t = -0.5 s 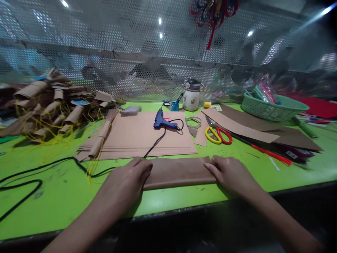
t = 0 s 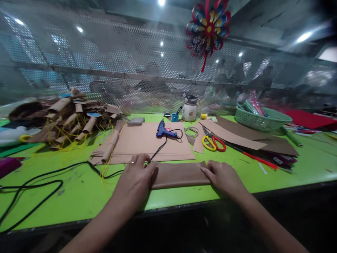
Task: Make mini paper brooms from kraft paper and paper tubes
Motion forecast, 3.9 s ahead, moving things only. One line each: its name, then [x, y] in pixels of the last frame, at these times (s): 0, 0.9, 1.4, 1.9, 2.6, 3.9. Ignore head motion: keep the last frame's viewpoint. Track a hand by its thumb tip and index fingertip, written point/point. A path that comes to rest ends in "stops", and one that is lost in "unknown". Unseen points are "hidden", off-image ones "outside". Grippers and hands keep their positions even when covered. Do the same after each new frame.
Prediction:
left hand: [155, 170]/[157, 168] [185, 222]/[177, 183] [180, 210]/[180, 183] [175, 213]/[177, 185] [184, 214]/[179, 186] [143, 215]/[146, 191]
right hand: [204, 167]/[210, 174] [204, 167]/[210, 171] [180, 203]/[175, 187] [178, 208]/[175, 186] [212, 200]/[211, 184] [212, 202]/[213, 184]

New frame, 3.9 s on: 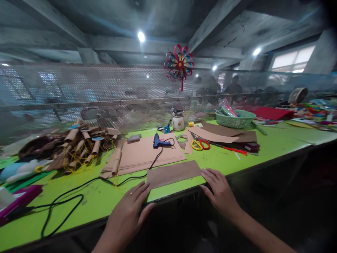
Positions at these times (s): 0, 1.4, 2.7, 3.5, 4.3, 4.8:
brown kraft paper sheet: [174, 173] [183, 174] [186, 176] stops
red utility knife: [235, 150] [229, 149] [226, 181] [227, 184] [223, 184] [224, 185]
left hand: [152, 204]/[152, 187] [185, 181]/[186, 167] [189, 176]/[191, 175] stops
right hand: [202, 186]/[200, 173] [233, 151]/[231, 147] [236, 187]/[228, 181] [234, 190]/[230, 186] [226, 188]/[223, 185] [229, 189]/[224, 186]

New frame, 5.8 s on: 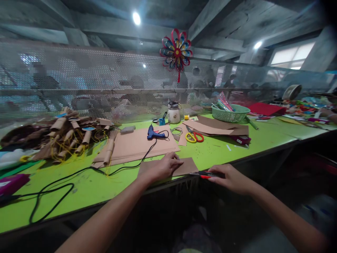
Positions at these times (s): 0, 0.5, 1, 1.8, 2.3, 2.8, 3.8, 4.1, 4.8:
red utility knife: [206, 175] [202, 175] [202, 176] [194, 176] [201, 177] [198, 177] [195, 181] [190, 181] [188, 181]
left hand: [182, 165]/[185, 164] [182, 165]/[185, 165] [182, 165]/[185, 164] [182, 166]/[185, 165] [179, 170]/[179, 173] [167, 172]/[172, 173] stops
right hand: [209, 179]/[207, 176] [207, 178]/[205, 177] [207, 181]/[205, 179] [198, 180]/[199, 180] [207, 181]/[205, 181] [201, 180]/[201, 180] [201, 183]/[199, 181] [194, 183]/[193, 180] [194, 185]/[191, 180]

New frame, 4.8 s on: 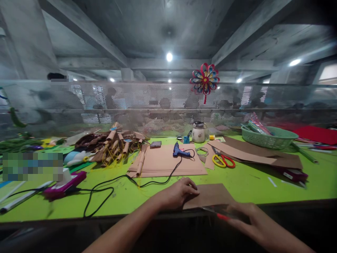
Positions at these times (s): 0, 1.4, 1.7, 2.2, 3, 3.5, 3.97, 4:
brown kraft paper sheet: [204, 196] [197, 197] [198, 198] [197, 197] [198, 197] [200, 198] stops
red utility knife: [222, 214] [221, 218] [212, 216] [210, 216] [200, 216] [205, 232] [240, 158] [239, 156]
left hand: [199, 197]/[203, 198] [182, 199]/[185, 198] [182, 198]/[186, 198] [183, 196]/[186, 198] [182, 196]/[187, 197] [182, 195]/[186, 197] [186, 210]/[186, 187] [186, 210]/[186, 187]
right hand: [231, 221]/[225, 213] [229, 225]/[225, 222] [219, 221]/[216, 218] [217, 223]/[215, 219] [205, 223]/[203, 221] [215, 243]/[211, 237] [242, 162]/[244, 163] [242, 159]/[244, 161]

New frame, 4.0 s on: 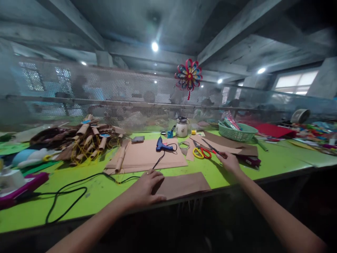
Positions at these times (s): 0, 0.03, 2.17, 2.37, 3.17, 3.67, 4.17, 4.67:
brown kraft paper sheet: [179, 186] [179, 186] hidden hidden [165, 148] [170, 151] [172, 151] [174, 153]
left hand: [165, 200]/[167, 179] [165, 200]/[167, 179] [167, 173]/[168, 172] [168, 173]/[169, 174] unknown

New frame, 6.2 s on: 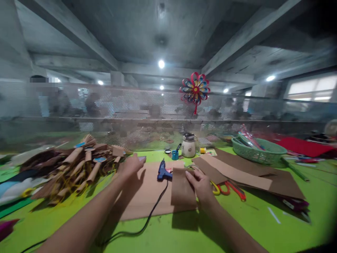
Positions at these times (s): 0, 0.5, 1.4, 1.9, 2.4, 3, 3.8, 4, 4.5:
brown kraft paper sheet: [183, 188] [183, 189] [182, 207] [182, 220] [181, 225] [181, 219] [181, 220] [181, 221] [182, 222]
smartphone: [141, 160] [141, 159] [136, 154] [132, 174] [125, 177] [118, 178] [112, 171] [106, 172] [109, 171]
left hand: [147, 160]/[139, 157] [146, 160]/[139, 160] [140, 157]/[131, 151] [136, 182]/[121, 167] [132, 183]/[117, 171] [122, 186]/[106, 173] [117, 182]/[96, 169] [111, 181]/[91, 170] [112, 181]/[97, 169]
right hand: [186, 173]/[183, 175] [186, 172]/[183, 175] [177, 187]/[178, 191] [176, 202]/[183, 201] [179, 207]/[184, 207] [180, 199]/[184, 203] [180, 201]/[182, 205] [180, 202]/[183, 205] [180, 202]/[185, 207]

